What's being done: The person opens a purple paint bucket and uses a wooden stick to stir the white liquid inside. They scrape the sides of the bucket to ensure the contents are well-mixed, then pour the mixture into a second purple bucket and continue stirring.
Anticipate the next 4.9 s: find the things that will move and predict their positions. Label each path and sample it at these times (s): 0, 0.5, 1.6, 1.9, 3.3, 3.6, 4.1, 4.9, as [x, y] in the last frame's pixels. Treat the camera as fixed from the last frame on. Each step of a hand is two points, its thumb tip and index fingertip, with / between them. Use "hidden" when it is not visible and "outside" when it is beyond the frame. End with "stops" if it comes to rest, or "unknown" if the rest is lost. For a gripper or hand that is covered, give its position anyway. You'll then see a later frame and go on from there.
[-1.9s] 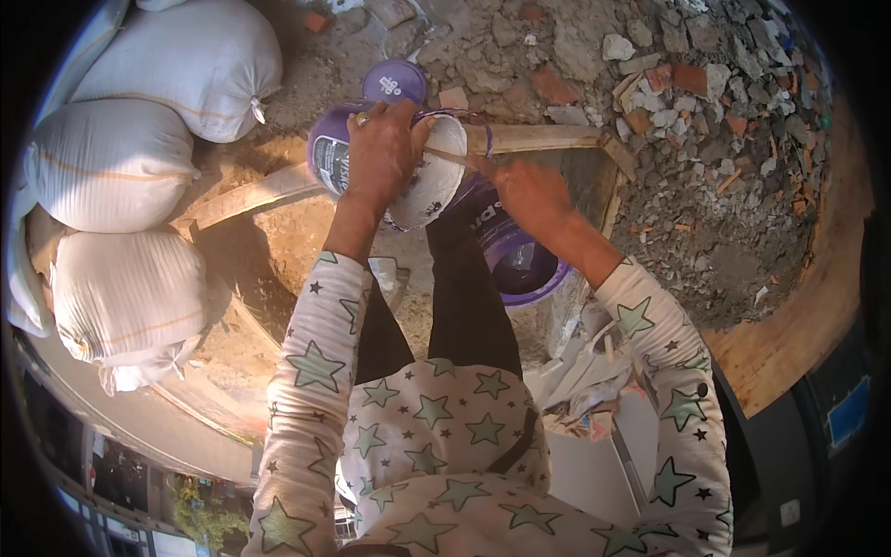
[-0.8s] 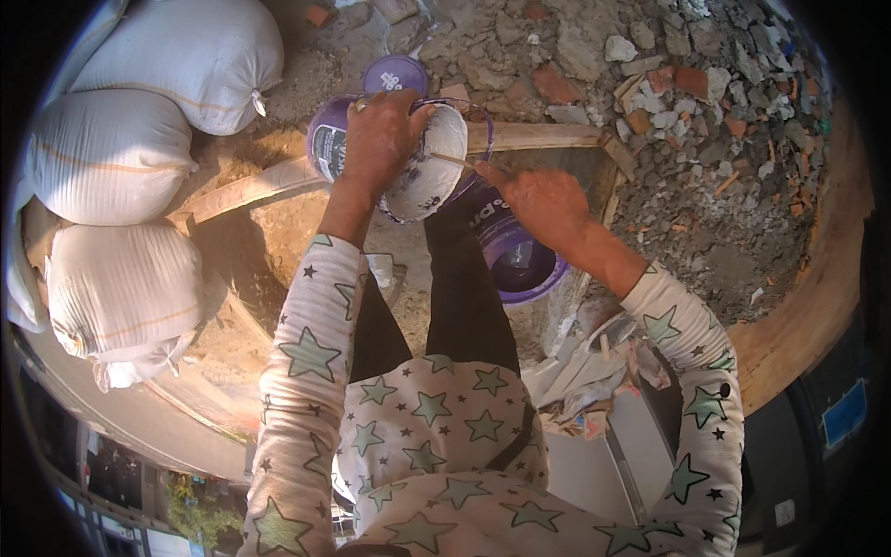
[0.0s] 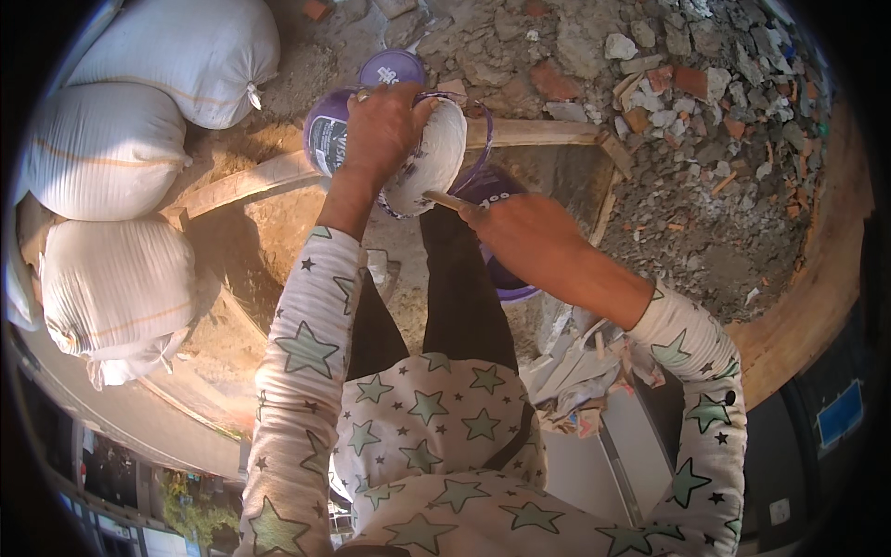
small purple paint bucket: [387, 150] [385, 148] [357, 126] stops
wooden stirring stick: [450, 201] [453, 205] [404, 179] [398, 185] [392, 169] [394, 180] [392, 174] [400, 164]
left hand: [436, 104]/[417, 100] [467, 122]/[450, 115] [396, 118]/[407, 93] [392, 119]/[403, 93] [389, 108]/[401, 87] stops
right hand: [498, 233]/[487, 223] [481, 239]/[478, 227] [421, 221]/[420, 217] [406, 228]/[405, 208] [393, 199]/[394, 194] [398, 219]/[398, 217] [401, 217]/[402, 212] [401, 193]/[404, 190]

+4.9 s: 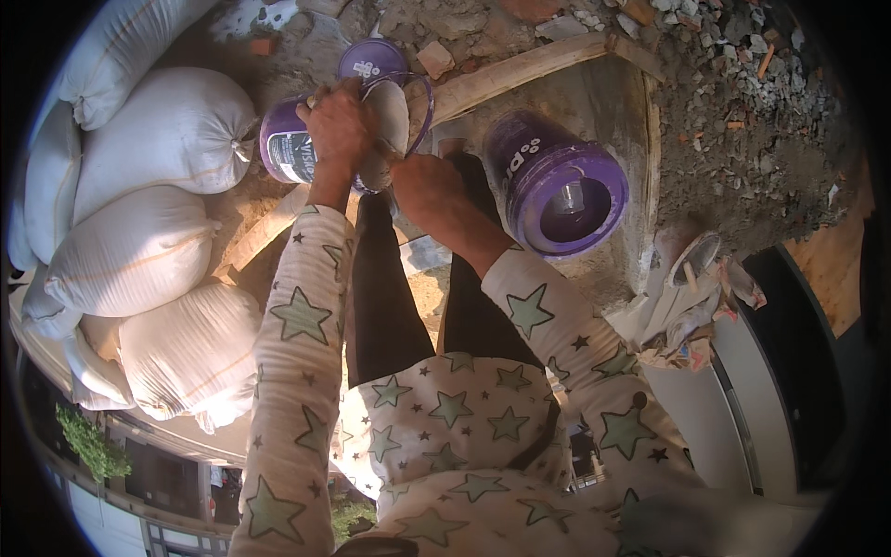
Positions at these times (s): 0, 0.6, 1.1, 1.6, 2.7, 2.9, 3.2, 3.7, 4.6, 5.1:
small purple paint bucket: [329, 138] [326, 143] [329, 141] [326, 140] [327, 154] [328, 161] [340, 172] [332, 185] stops
wooden stirring stick: [391, 157] [394, 167] [392, 169] [388, 173] [401, 170] [407, 177] [420, 191] [420, 191] [408, 188] [411, 186]
left hand: [361, 108]/[356, 83] [359, 112]/[355, 85] [366, 113]/[362, 86] [358, 111]/[352, 84] [374, 89]/[356, 97] [372, 92]/[353, 101] [376, 100]/[362, 106] [354, 117]/[347, 111] [354, 114]/[346, 110] [351, 111]/[344, 104]
right hand: [405, 186]/[408, 181] [439, 185]/[429, 179] [424, 188]/[422, 187] [406, 203]/[409, 197] [418, 202]/[422, 202] [432, 218]/[436, 217] [451, 231]/[435, 191] [461, 230]/[434, 195] [428, 210]/[426, 212] [432, 205]/[432, 207]

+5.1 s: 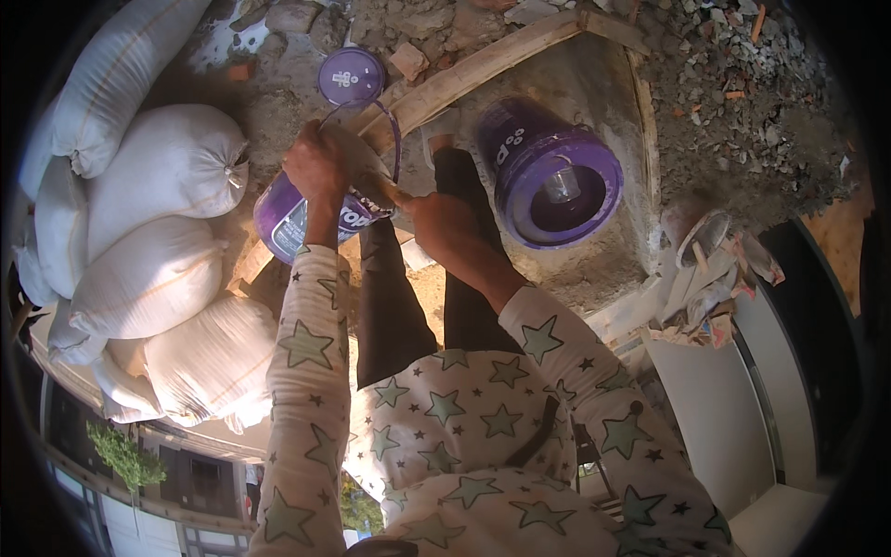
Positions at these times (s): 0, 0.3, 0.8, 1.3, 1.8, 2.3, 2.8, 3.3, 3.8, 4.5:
wooden stirring stick: [393, 192] [384, 184] [386, 180] [379, 177] [384, 174] [389, 176] [389, 178] [368, 172] [376, 174] [390, 182]
right hand: [414, 209]/[416, 211] [399, 208]/[399, 207] [399, 194]/[408, 195] [395, 199]/[391, 196] [405, 188]/[398, 181] [423, 201]/[420, 197] [418, 195]/[418, 194] [396, 187]/[380, 183] [408, 195]/[398, 188] [432, 202]/[419, 192]

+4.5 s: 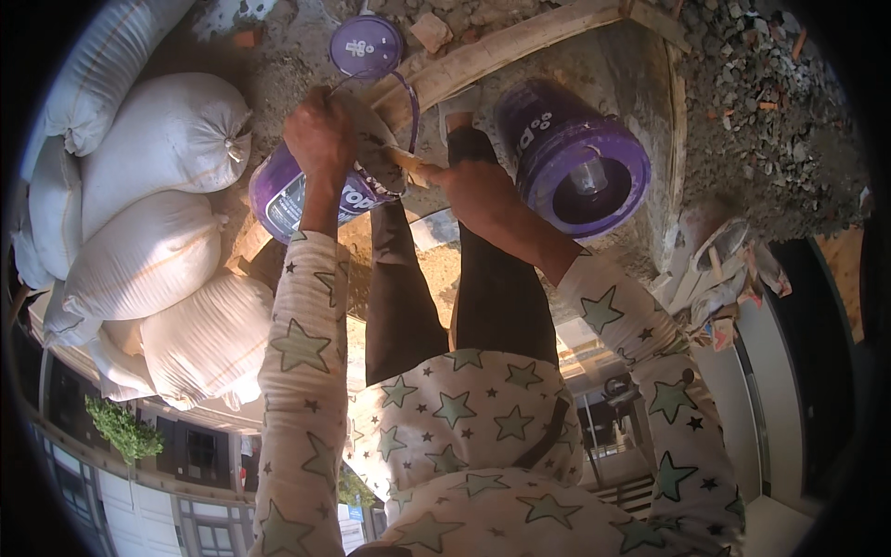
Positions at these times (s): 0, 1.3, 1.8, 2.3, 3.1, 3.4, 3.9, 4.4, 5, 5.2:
wooden stirring stick: [405, 162] [400, 167] [399, 167] [393, 162] [385, 153] [398, 153] [398, 162] [393, 164] [386, 161] [376, 155]
left hand: [336, 91]/[333, 92] [334, 96]/[329, 89] [332, 94]/[327, 87] [332, 94]/[329, 87] [312, 92]/[308, 87] [320, 97]/[315, 90] [342, 97]/[340, 91] [343, 93]/[342, 86] stops
right hand: [450, 186]/[436, 174] [443, 218]/[416, 178] [438, 215]/[408, 173] [431, 209]/[404, 169] [415, 180]/[384, 142] [442, 186]/[417, 157] [428, 193]/[422, 183] [423, 192]/[416, 178] [404, 183]/[398, 172] [388, 182]/[385, 181]

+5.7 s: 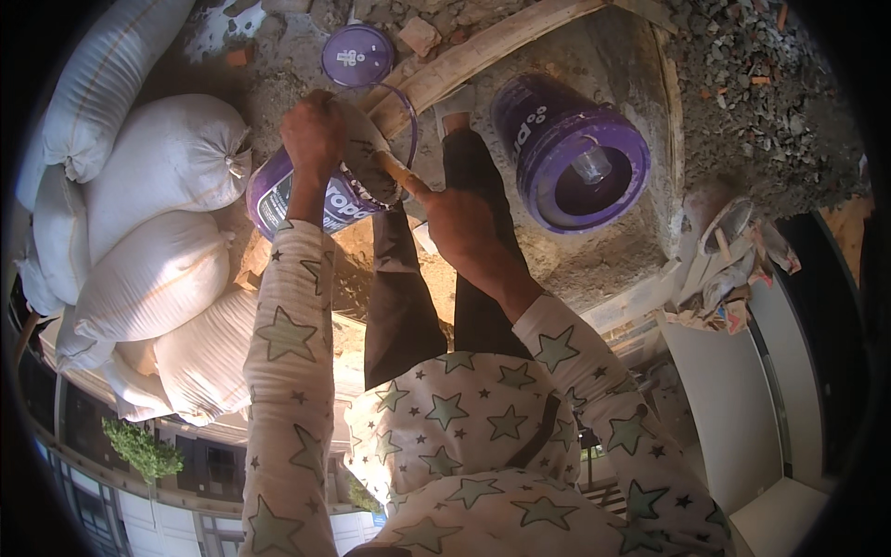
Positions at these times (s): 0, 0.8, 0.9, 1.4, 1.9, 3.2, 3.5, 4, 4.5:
small purple paint bucket: [319, 174] [352, 201] [353, 199] [361, 197] stops
wooden stirring stick: [398, 171] [408, 157] [410, 153] [405, 152] [410, 156] [400, 160] [401, 160] [397, 158] [396, 154]
left hand: [332, 104]/[332, 96] [304, 132]/[306, 129] [307, 130]/[309, 127] [307, 134]/[309, 128] [312, 134]/[314, 133] [317, 133]/[314, 129] [315, 134]/[314, 130] stops
right hand: [441, 209]/[413, 178] [457, 178]/[428, 162] [460, 173]/[436, 160] [453, 167]/[451, 164] [453, 180]/[449, 171] [446, 179]/[416, 155] [448, 178]/[411, 153] [437, 179]/[411, 159] [444, 171]/[407, 146]

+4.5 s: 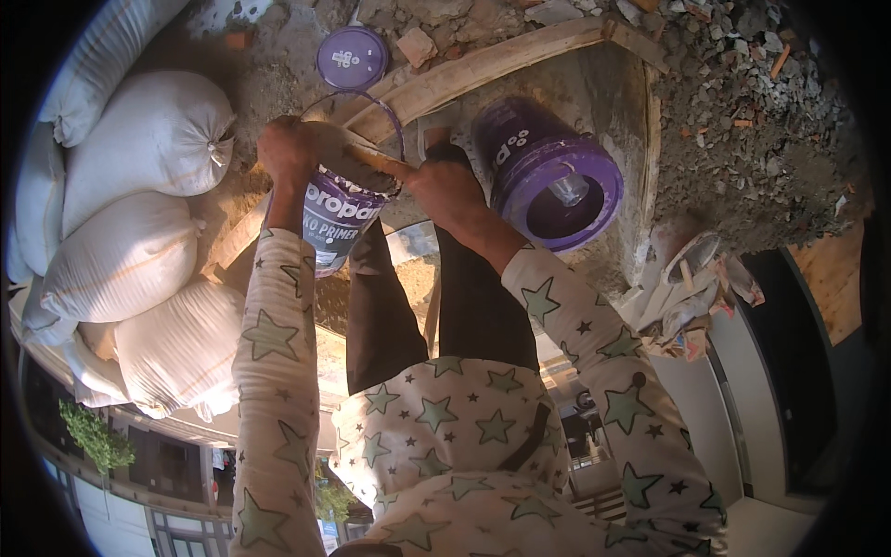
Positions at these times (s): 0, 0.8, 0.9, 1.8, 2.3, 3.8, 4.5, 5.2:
right hand: [423, 182]/[390, 153] [414, 183]/[404, 175] [407, 183]/[405, 179] [427, 182]/[404, 165] [410, 171]/[399, 159] [408, 164]/[383, 149] [409, 166]/[373, 151] [428, 171]/[400, 148]

